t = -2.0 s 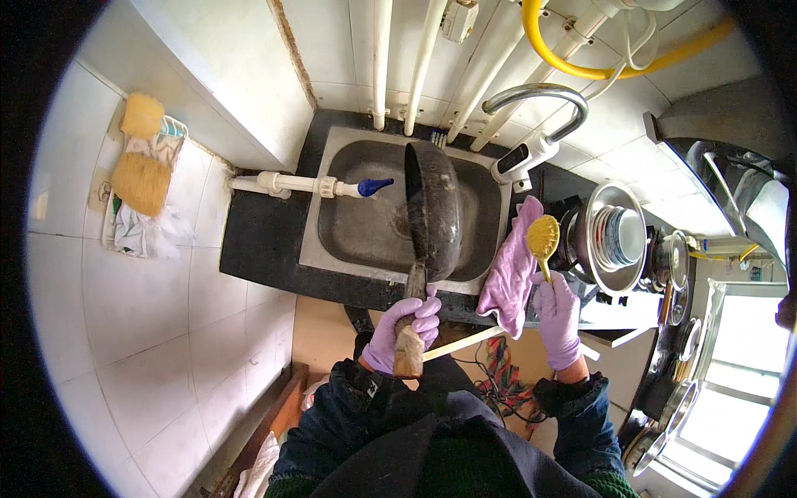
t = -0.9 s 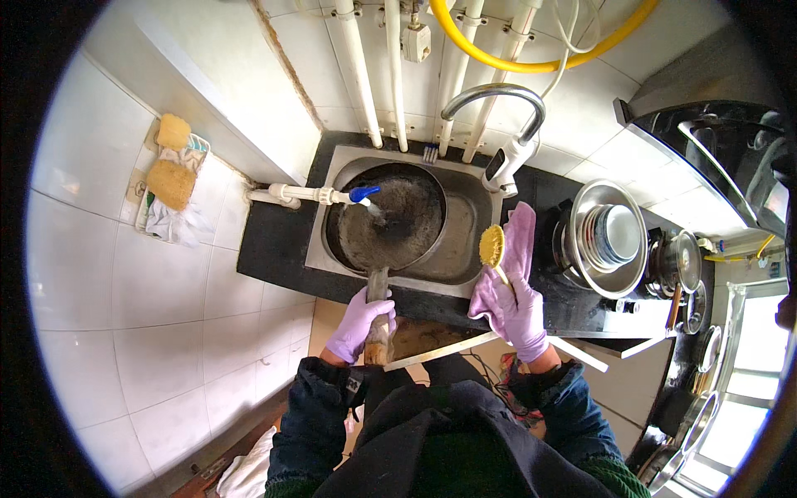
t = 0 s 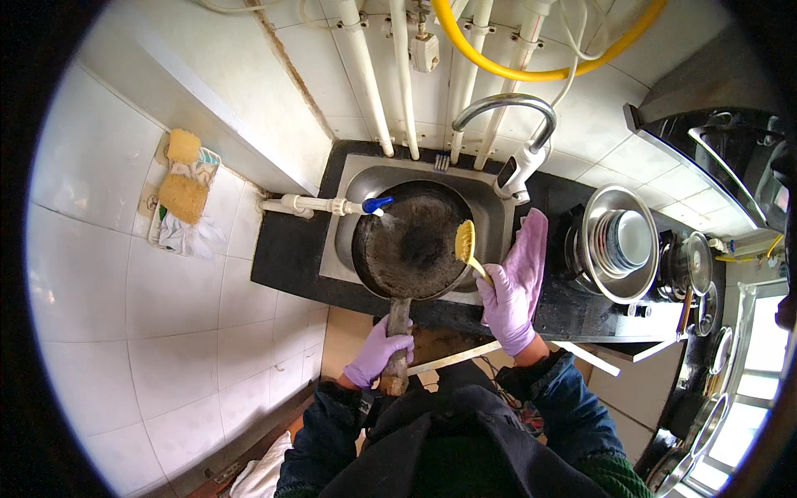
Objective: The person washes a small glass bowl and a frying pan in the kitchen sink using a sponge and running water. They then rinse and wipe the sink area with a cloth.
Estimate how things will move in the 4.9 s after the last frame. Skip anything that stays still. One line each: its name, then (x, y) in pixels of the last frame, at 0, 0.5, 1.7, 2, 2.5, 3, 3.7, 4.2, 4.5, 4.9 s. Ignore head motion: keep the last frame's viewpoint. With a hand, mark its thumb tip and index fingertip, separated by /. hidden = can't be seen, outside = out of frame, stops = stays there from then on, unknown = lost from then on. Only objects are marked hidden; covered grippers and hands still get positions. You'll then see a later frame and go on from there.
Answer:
black frying pan with wooden handle: (412, 240) (395, 232) (472, 245) (471, 265) (429, 285) (486, 327) (701, 369) (713, 354) (716, 321) (712, 305)
yellow dish brush: (468, 249) (362, 199) (532, 311) (562, 313) (505, 273) (518, 320) (662, 449) (663, 443) (681, 415) (703, 384)
left hand: (412, 337)/(411, 323) (409, 316)/(405, 304) (402, 311)/(428, 311) (405, 353)/(424, 345) (368, 383)/(384, 372) (404, 408)/(415, 401) (627, 456)/(630, 437) (679, 400)/(679, 391) (693, 359)/(691, 353) (695, 335)/(693, 330)
right hand: (478, 282)/(481, 271) (390, 227)/(393, 209) (500, 329)/(501, 322) (526, 322)/(527, 316) (495, 279)/(494, 278) (499, 323)/(497, 316) (627, 442)/(623, 442) (626, 451)/(620, 454) (643, 432)/(639, 433) (669, 392)/(668, 393)

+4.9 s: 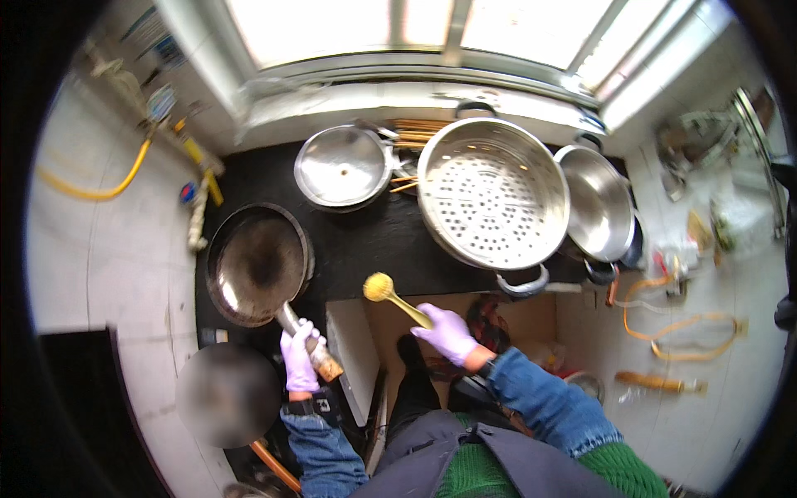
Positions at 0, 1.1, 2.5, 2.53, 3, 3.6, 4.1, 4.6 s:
yellow dish brush: (390, 295) (338, 255) hidden hidden hidden hidden hidden hidden
left hand: (307, 323)/(303, 322) (325, 442)/(349, 396) outside outside outside outside outside outside
right hand: (414, 331)/(419, 312) (477, 332)/(471, 319) outside outside outside outside/(305, 497) outside outside

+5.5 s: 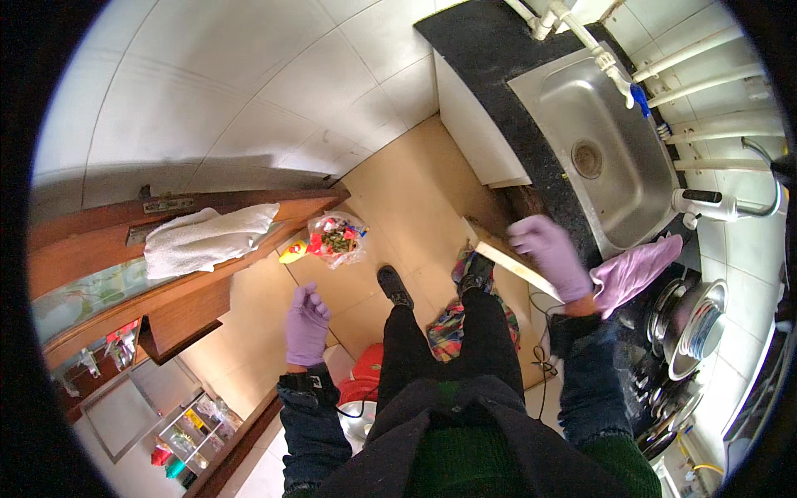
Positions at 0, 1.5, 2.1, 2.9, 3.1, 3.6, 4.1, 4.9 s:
blue tap handle: (639, 98) (639, 98) (626, 100) (604, 107) (604, 107) (604, 107) (619, 94) (606, 79)
left hand: (298, 287)/(312, 287) (554, 136)/(574, 145) (606, 110)/(613, 116) (590, 112)/(592, 132) (608, 108)/(615, 126) (590, 115)/(598, 121) (617, 110)/(628, 116) (570, 119)/(569, 116)
right hand: (521, 239)/(515, 233) (631, 123)/(642, 108) (628, 118)/(626, 103) (590, 118)/(594, 110) (589, 131)/(597, 123) (602, 116)/(595, 112) (610, 110)/(625, 102) (602, 89)/(603, 91)

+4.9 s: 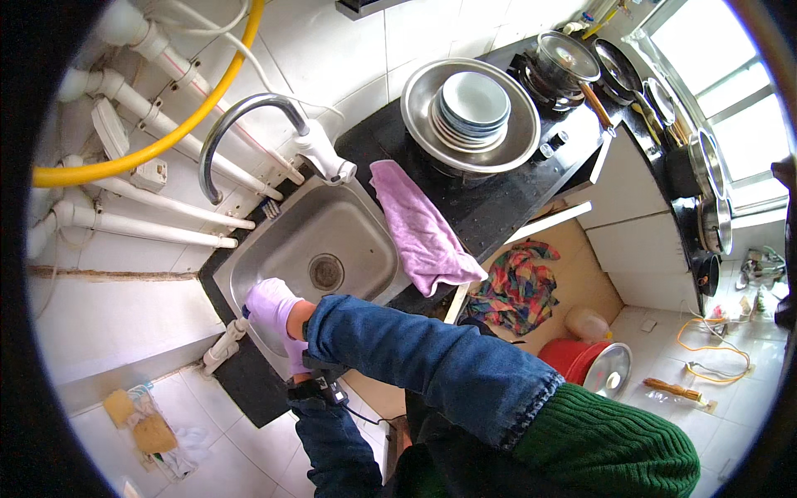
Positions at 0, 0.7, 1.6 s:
steel basin with stacked bowls: (471, 116) (470, 116) (450, 198)
left hand: (294, 314)/(292, 304) (307, 333)/(300, 346) (291, 351)/(288, 336)
right hand: (256, 313)/(258, 307) (519, 144)/(506, 153) (529, 230)/(522, 223)

